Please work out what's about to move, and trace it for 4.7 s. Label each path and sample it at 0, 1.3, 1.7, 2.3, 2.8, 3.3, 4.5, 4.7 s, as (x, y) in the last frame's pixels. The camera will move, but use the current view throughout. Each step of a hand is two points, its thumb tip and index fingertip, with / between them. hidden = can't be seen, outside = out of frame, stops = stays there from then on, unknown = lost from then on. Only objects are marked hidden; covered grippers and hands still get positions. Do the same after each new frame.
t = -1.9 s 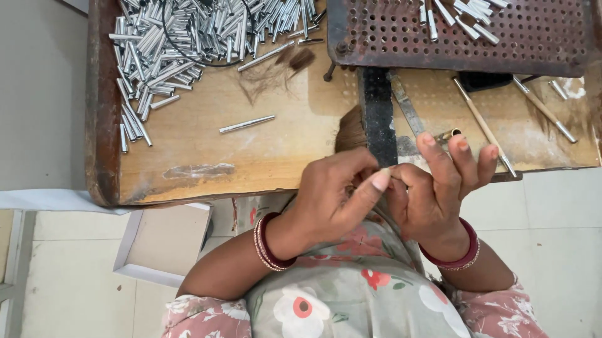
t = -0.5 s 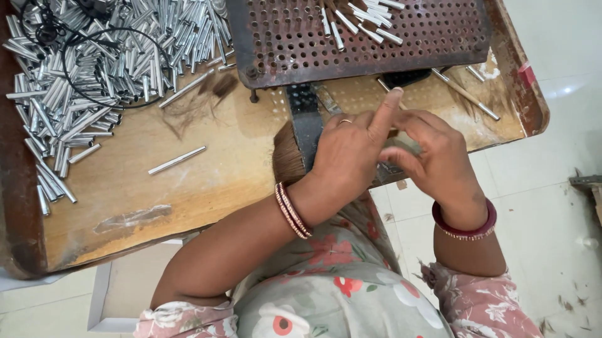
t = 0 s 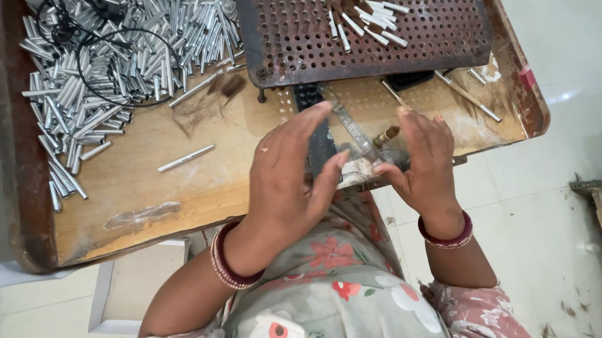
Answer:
small brass cylinder mould: (386, 136) (384, 131) (375, 143) (368, 141) stops
small tuft of brown bristles: (392, 131) (386, 128) (381, 139) (371, 180) (360, 185) (389, 168) (361, 198) (361, 203)
left hand: (340, 157)/(322, 109) (261, 158)/(253, 159) (283, 171)/(273, 170) (357, 186)/(356, 178) (356, 187)/(357, 193) (189, 91)/(195, 83) (318, 205)/(326, 191) (321, 206)/(329, 196)
right hand: (370, 170)/(404, 112) (365, 139)/(384, 134) (379, 133)/(387, 128) (396, 179)/(386, 174) (358, 192)/(365, 180) (397, 173)/(400, 165) (380, 194)/(370, 189) (377, 198)/(368, 194)

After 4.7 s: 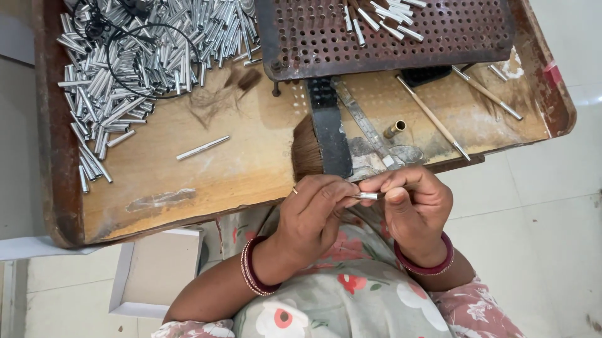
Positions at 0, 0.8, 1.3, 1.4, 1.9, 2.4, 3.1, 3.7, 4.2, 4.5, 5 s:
small tuft of brown bristles: (382, 196) (385, 199) (373, 199) hidden hidden hidden hidden (317, 174) hidden hidden hidden
short silver ferrule: (368, 195) (360, 197) (359, 199) (360, 201) (408, 190) (323, 170) (304, 160) (330, 180) (358, 210) stops
wooden stick with metal tips: (433, 117) (433, 117) (433, 117) (433, 117) (433, 117) (422, 101) (363, 185) (411, 107) (434, 115) stops
left hand: (341, 197)/(351, 186) (333, 201)/(342, 191) (342, 203)/(339, 189) (344, 204)/(342, 190) (301, 166)/(306, 151) (328, 180)/(328, 170) (304, 166)/(304, 159) (334, 187)/(331, 178) (357, 216)/(352, 200) (338, 205)/(343, 197) (333, 199)/(343, 197)
right hand: (399, 191)/(390, 187) (384, 241)/(383, 180) (391, 265)/(384, 181) (384, 259)/(377, 181) (411, 196)/(413, 184) (410, 132)/(420, 123) (376, 190)/(387, 184) (415, 129)/(419, 123) (362, 217)/(366, 195) (362, 219)/(367, 203) (361, 221)/(369, 207)

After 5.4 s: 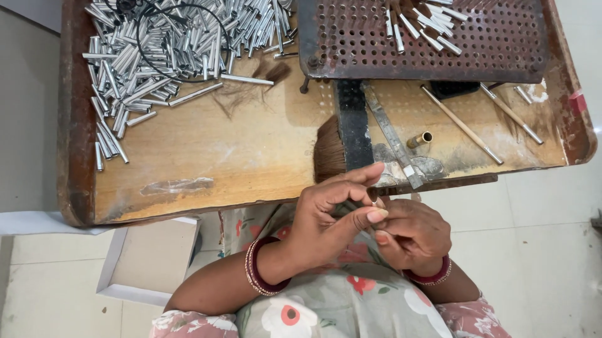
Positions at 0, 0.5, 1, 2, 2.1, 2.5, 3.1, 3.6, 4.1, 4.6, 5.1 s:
small tuft of brown bristles: (373, 193) (422, 187) (411, 186) hidden hidden hidden hidden hidden hidden hidden hidden
short silver ferrule: (378, 204) (428, 197) (418, 196) hidden hidden hidden hidden hidden hidden hidden hidden
small tuft of brown bristles: hidden hidden hidden hidden hidden hidden (332, 167) (376, 177) (378, 183) (443, 131) (430, 132)
left hand: (378, 213)/(373, 210) (395, 240)/(388, 223) (398, 232)/(390, 213) (338, 187)/(327, 126) (344, 182)/(330, 120) (303, 179)/(278, 135) (331, 179)/(327, 161) (335, 183)/(329, 164) (379, 189)/(374, 194) (424, 188)/(426, 131) (400, 163)/(395, 116)
right hand: (373, 228)/(383, 218) (433, 204)/(436, 199) (425, 204)/(426, 199) (406, 105)/(424, 87) (383, 157)/(390, 141) (349, 183)/(355, 173) (342, 165)/(348, 164) (383, 183)/(389, 172) (380, 196)/(387, 181) (455, 126)/(456, 130) (426, 140)/(439, 122)

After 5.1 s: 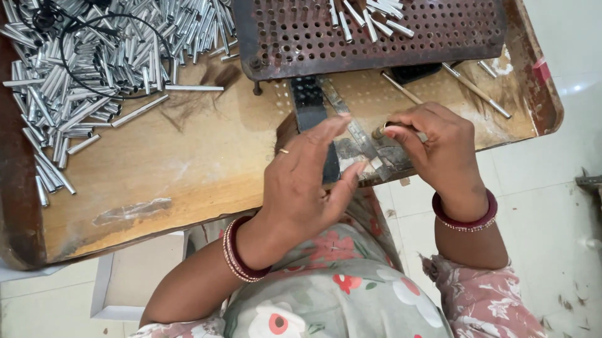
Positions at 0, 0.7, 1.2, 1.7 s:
small brass cylinder mould: (382, 131) (386, 130) (395, 118) (393, 120)
small tuft of brown bristles: (389, 125) (392, 125) (400, 115) (395, 117)
left hand: (357, 165)/(340, 121) (248, 155)/(252, 166) (241, 151)/(249, 157) (251, 150)/(240, 145)
right hand: (386, 134)/(397, 114) (377, 143)/(403, 113) (379, 127)/(397, 119) (375, 127)/(391, 121)

